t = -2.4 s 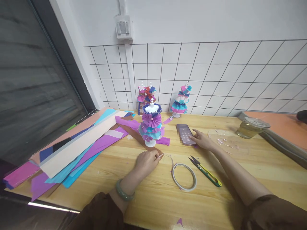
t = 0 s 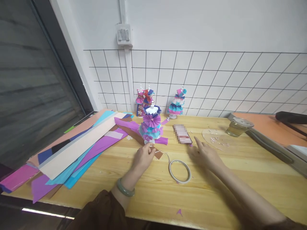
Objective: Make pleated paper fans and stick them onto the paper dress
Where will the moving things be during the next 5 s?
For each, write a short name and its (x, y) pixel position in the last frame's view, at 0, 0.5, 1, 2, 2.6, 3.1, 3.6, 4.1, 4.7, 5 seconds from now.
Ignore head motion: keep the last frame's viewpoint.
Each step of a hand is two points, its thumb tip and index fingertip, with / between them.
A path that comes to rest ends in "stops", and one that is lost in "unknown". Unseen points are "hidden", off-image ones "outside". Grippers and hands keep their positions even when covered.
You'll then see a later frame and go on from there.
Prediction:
smartphone: (182, 134) (181, 130) (185, 123) stops
roll of thin white tape: (180, 171) (180, 171) (180, 171) (180, 171) (186, 171) (250, 178) (247, 180) stops
left hand: (154, 149)/(155, 146) (156, 152)/(157, 151) (156, 152)/(157, 151) (155, 154)/(155, 156) (156, 150)/(157, 151) (160, 154)/(161, 158) (161, 155)/(162, 160) (160, 153)/(162, 156) (153, 149)/(153, 153) (152, 148)/(152, 152)
right hand: (193, 152)/(196, 139) (179, 137)/(189, 129) (184, 128)/(193, 123) (193, 166)/(189, 160) (181, 175)/(184, 181) (237, 183)/(240, 186) (233, 177)/(229, 176) (173, 144)/(171, 143) (155, 142)/(155, 142) (151, 141)/(151, 140)

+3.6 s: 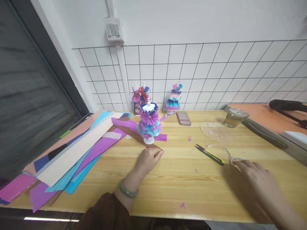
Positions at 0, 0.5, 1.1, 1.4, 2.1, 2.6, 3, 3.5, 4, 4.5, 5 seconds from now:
purple and blue paper dress on a mini mannequin: (149, 123) (149, 123) (149, 123) (149, 122) (152, 114) (163, 112) (167, 112) stops
left hand: (161, 151)/(162, 156) (160, 150)/(162, 153) (153, 146)/(153, 150) (152, 145)/(152, 150) (152, 146)/(153, 150) stops
right hand: (232, 167)/(228, 166) (173, 140)/(171, 139) (154, 139)/(155, 140) (151, 138)/(150, 138) (153, 130)/(152, 130) (163, 125)/(163, 122) (163, 126)/(164, 125) (167, 129)/(166, 128) (160, 138)/(160, 137) (162, 143)/(160, 139) (164, 139)/(162, 136)

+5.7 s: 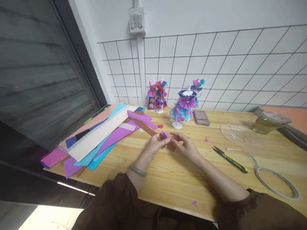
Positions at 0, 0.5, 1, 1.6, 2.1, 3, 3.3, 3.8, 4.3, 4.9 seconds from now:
small purple paper piece: (165, 135) (167, 138) (167, 138) (172, 139) (171, 140) (170, 142) (168, 141) (170, 140) (173, 141) (177, 142)
right hand: (172, 140)/(170, 134) (170, 141)/(169, 133) (172, 141)/(170, 132) (173, 140)/(170, 140) (172, 142)/(169, 142) stops

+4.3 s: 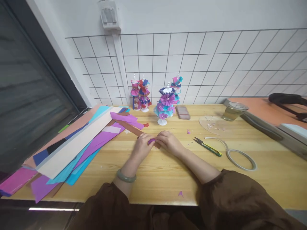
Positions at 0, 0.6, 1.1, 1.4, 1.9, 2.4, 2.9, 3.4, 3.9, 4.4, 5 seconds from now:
roll of thin white tape: (241, 160) (241, 160) (241, 160) (239, 157) (246, 152) (184, 149) (176, 143) (173, 146) stops
small purple paper piece: (152, 141) (152, 141) (153, 137) (155, 138) (155, 137) (156, 135) stops
right hand: (157, 141)/(155, 140) (157, 141)/(156, 140) (181, 141)/(179, 138) (224, 153)/(222, 151) (236, 157)/(234, 158) (191, 164)/(182, 159) (175, 154)/(173, 153) (168, 149)/(167, 146) (160, 149)/(156, 147) (160, 150)/(156, 149) (162, 147)/(158, 147)

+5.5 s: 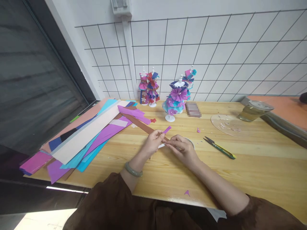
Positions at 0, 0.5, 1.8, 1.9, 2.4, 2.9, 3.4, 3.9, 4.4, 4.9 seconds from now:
small purple paper piece: (166, 130) (167, 130) (166, 130) (166, 130) (166, 131) (166, 130) (166, 131) (162, 127) (160, 126) (164, 128)
left hand: (166, 133)/(165, 135) (167, 133)/(165, 135) (165, 133)/(165, 134) (165, 133)/(165, 134) (166, 134)/(165, 135) (166, 134)/(164, 134) (165, 133)/(164, 134) (163, 131)/(161, 132) (161, 130)/(159, 131) (163, 132)/(162, 133)
right hand: (170, 146)/(165, 143) (171, 144)/(165, 142) (170, 141)/(168, 145) (170, 141)/(166, 143) (169, 142)/(166, 145) (171, 142)/(169, 144) (174, 139)/(173, 141) (167, 154)/(166, 155) (166, 155)/(162, 155) (171, 145)/(168, 143)

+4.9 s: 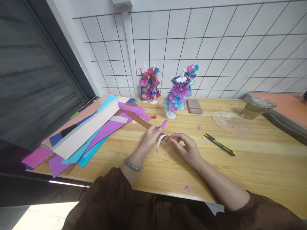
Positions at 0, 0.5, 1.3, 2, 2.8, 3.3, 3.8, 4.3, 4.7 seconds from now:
small purple paper piece: (164, 124) (165, 124) (165, 125) (168, 127) (166, 127) (168, 131) (169, 133) (168, 133) (170, 136)
left hand: (164, 128)/(163, 129) (164, 129)/(164, 130) (164, 129)/(163, 129) (167, 130)/(166, 131) (165, 130)/(166, 131) (169, 134)/(169, 134) (168, 137)/(171, 134) (167, 137)/(171, 136) (168, 138)/(173, 139)

